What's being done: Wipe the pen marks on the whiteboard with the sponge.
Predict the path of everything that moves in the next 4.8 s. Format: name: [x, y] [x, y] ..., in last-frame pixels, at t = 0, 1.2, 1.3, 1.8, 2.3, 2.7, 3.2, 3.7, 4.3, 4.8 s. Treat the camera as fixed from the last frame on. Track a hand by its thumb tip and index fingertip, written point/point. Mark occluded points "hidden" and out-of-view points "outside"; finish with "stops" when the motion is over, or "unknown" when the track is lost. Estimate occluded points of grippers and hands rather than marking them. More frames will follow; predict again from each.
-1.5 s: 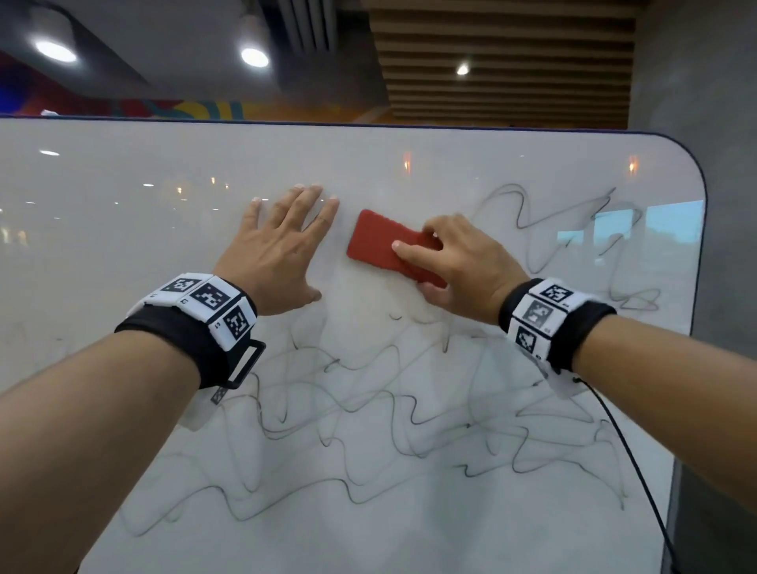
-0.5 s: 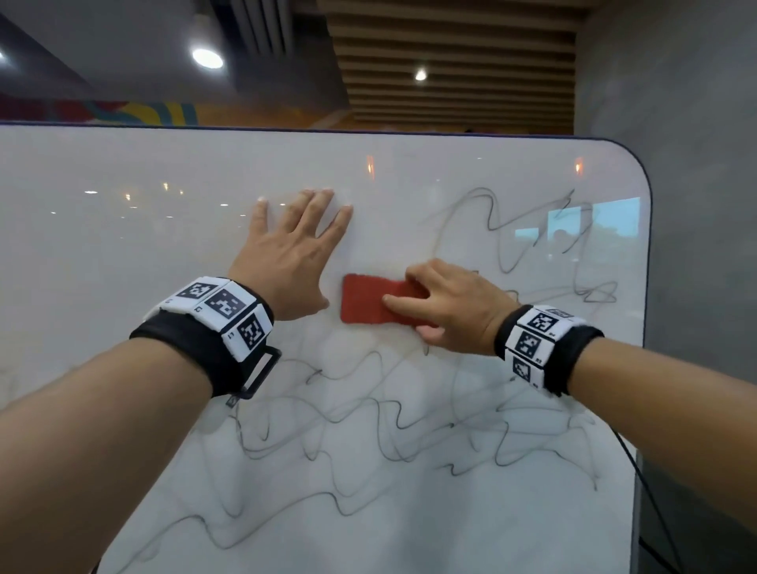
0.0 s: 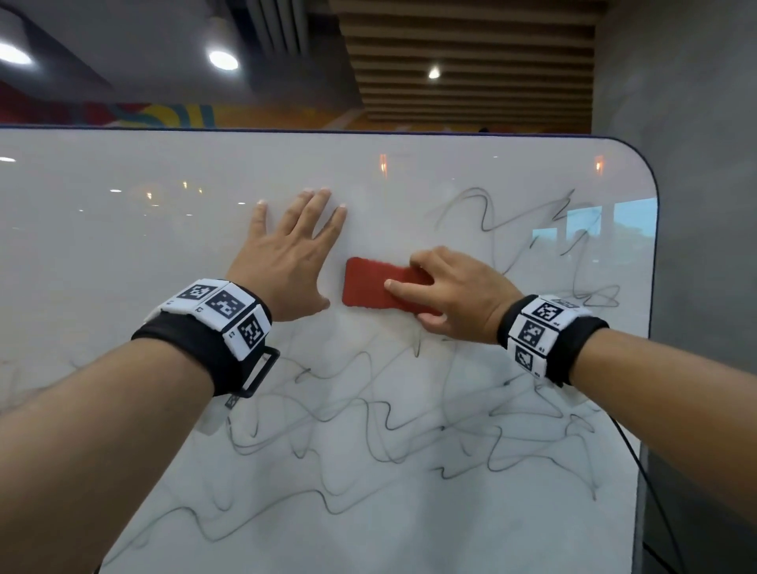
red sponge eraser: [393, 285] [440, 213] [425, 265] [439, 285] [458, 246] [460, 277] [463, 263] [473, 263] [483, 291] [506, 264]
left hand: [332, 299]/[338, 202] [362, 303]/[372, 204] [362, 302]/[372, 204] [364, 303]/[377, 206] [377, 307]/[399, 208] [377, 307]/[399, 209] [392, 307]/[417, 213] [390, 304]/[420, 213] [427, 306]/[453, 216] [430, 305]/[453, 214]
right hand: [426, 315]/[396, 282] [462, 251]/[447, 209] [458, 293]/[434, 259] [476, 311]/[447, 277] [491, 268]/[466, 237] [499, 296]/[470, 266] [496, 290]/[472, 256] [496, 291]/[479, 255] [513, 311]/[489, 284] [539, 281]/[514, 254]

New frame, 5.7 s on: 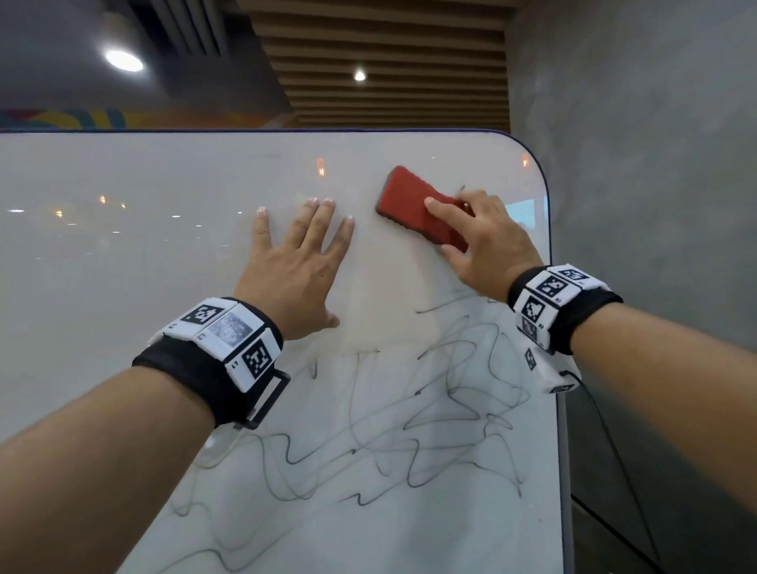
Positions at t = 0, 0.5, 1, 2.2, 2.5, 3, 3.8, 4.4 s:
red sponge eraser: [425, 209] [403, 249] [403, 288] [400, 262] [412, 260] [420, 216] [463, 221] [468, 190]
left hand: [343, 315]/[344, 213] [340, 315]/[341, 213] [342, 315]/[342, 213] [366, 304]/[371, 209] [378, 287]/[401, 236] [397, 255]/[401, 198] [443, 248]/[458, 197] [448, 220]/[459, 172]
right hand: [444, 248]/[430, 202] [432, 279]/[412, 243] [436, 297]/[411, 276] [426, 296]/[408, 254] [432, 302]/[449, 221] [463, 308]/[501, 227] [464, 310]/[502, 231] [462, 311]/[506, 237]

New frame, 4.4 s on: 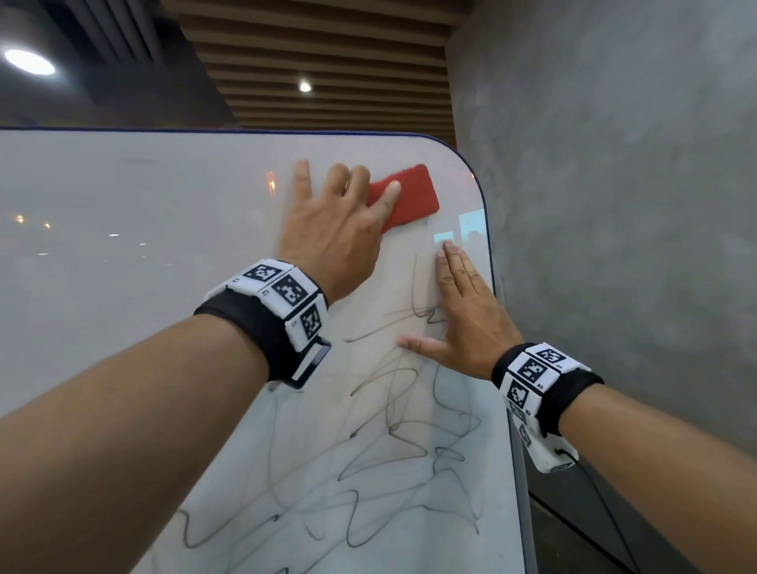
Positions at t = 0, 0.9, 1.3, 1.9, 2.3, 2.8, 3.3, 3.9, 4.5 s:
red sponge eraser: [396, 200] [403, 271] [389, 297] [415, 292] [403, 304] [423, 301] [435, 302] [377, 376] [353, 357]
left hand: [376, 234]/[385, 180] [381, 302]/[406, 240] [346, 327]/[337, 217] [334, 346]/[331, 237] [334, 352]/[330, 237] [332, 352]/[329, 240] [332, 353]/[328, 245] [308, 377]/[310, 269] [269, 395]/[276, 285]
right hand: [399, 337]/[443, 250] [416, 299]/[420, 238] [415, 330]/[410, 276] [422, 332]/[417, 277] [421, 340]/[404, 292] [442, 338]/[428, 287] [447, 346]/[440, 291] [398, 412]/[378, 358] [374, 395]/[353, 340]

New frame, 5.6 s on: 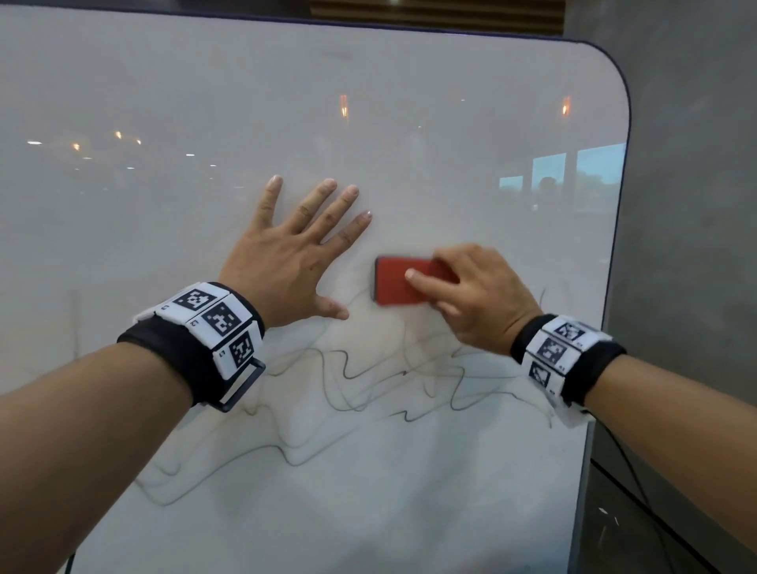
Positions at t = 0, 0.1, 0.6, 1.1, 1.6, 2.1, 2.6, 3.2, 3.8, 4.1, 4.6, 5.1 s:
red sponge eraser: [418, 281] [416, 256] [387, 286] [360, 286] [350, 276] [325, 318] [301, 290] [261, 327] [235, 294] [227, 321] [218, 284] [168, 338]
left hand: [353, 313]/[362, 209] [348, 314]/[356, 212] [336, 322]/[331, 216] [296, 335]/[263, 229] [288, 339]/[261, 229] [284, 341]/[253, 233] [251, 353]/[237, 252] [212, 357]/[179, 248] [204, 359]/[165, 246] [196, 363]/[159, 248] [158, 369]/[121, 252] [103, 380]/[60, 255]
right hand: [436, 295]/[416, 269] [434, 280]/[417, 245] [406, 306]/[386, 276] [379, 301]/[358, 275] [368, 299]/[352, 265] [347, 332]/[323, 306] [322, 306]/[298, 280] [282, 341]/[253, 318] [256, 313]/[231, 284] [248, 336]/[222, 309] [234, 312]/[214, 271] [196, 359]/[159, 327]

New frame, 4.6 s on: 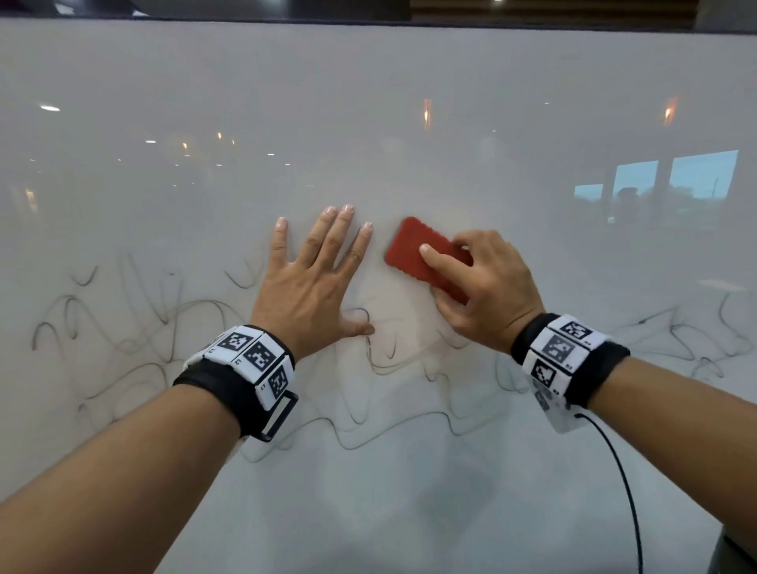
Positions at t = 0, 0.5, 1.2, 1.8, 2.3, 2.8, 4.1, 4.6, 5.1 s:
red sponge eraser: [431, 259] [383, 303] [360, 267] [334, 277] [330, 260] [308, 263] [250, 301] [231, 302] [224, 246]
left hand: [370, 329]/[358, 226] [331, 332]/[316, 226] [324, 328]/[296, 225] [288, 333]/[263, 229] [281, 336]/[259, 231] [248, 338]/[232, 231] [210, 332]/[184, 230] [189, 338]/[164, 233] [172, 339]/[142, 233]
right hand: [440, 285]/[430, 248] [402, 323]/[379, 292] [375, 293]/[357, 257] [356, 299]/[329, 268] [352, 286]/[329, 250] [326, 291]/[305, 255] [271, 321]/[245, 291] [251, 320]/[221, 294] [242, 277]/[217, 241]

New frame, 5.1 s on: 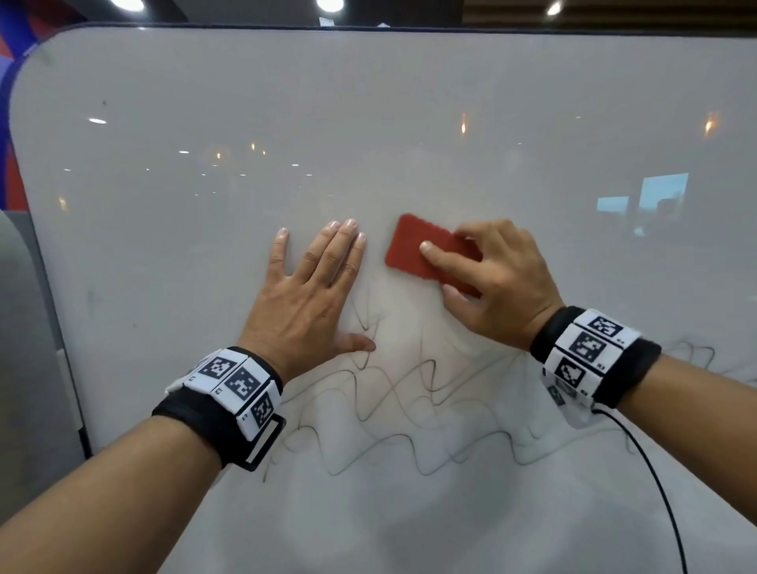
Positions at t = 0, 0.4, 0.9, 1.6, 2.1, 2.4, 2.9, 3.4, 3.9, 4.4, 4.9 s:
red sponge eraser: [434, 253] [421, 254] [385, 303] [337, 300] [328, 284] [316, 250] [332, 281] [308, 277] [292, 290] [339, 321] [270, 290]
left hand: [373, 346]/[350, 239] [373, 345]/[351, 237] [367, 322]/[363, 257] [317, 326]/[328, 275] [311, 316]/[318, 263] [293, 289]/[295, 231] [304, 319]/[314, 274] [294, 320]/[290, 271] [277, 338]/[272, 286] [310, 359]/[320, 312] [263, 339]/[245, 287]
right hand: [449, 285]/[429, 248] [436, 281]/[419, 244] [403, 296]/[403, 259] [433, 284]/[419, 246] [418, 294]/[409, 245] [412, 299]/[405, 246] [414, 304]/[399, 252] stops

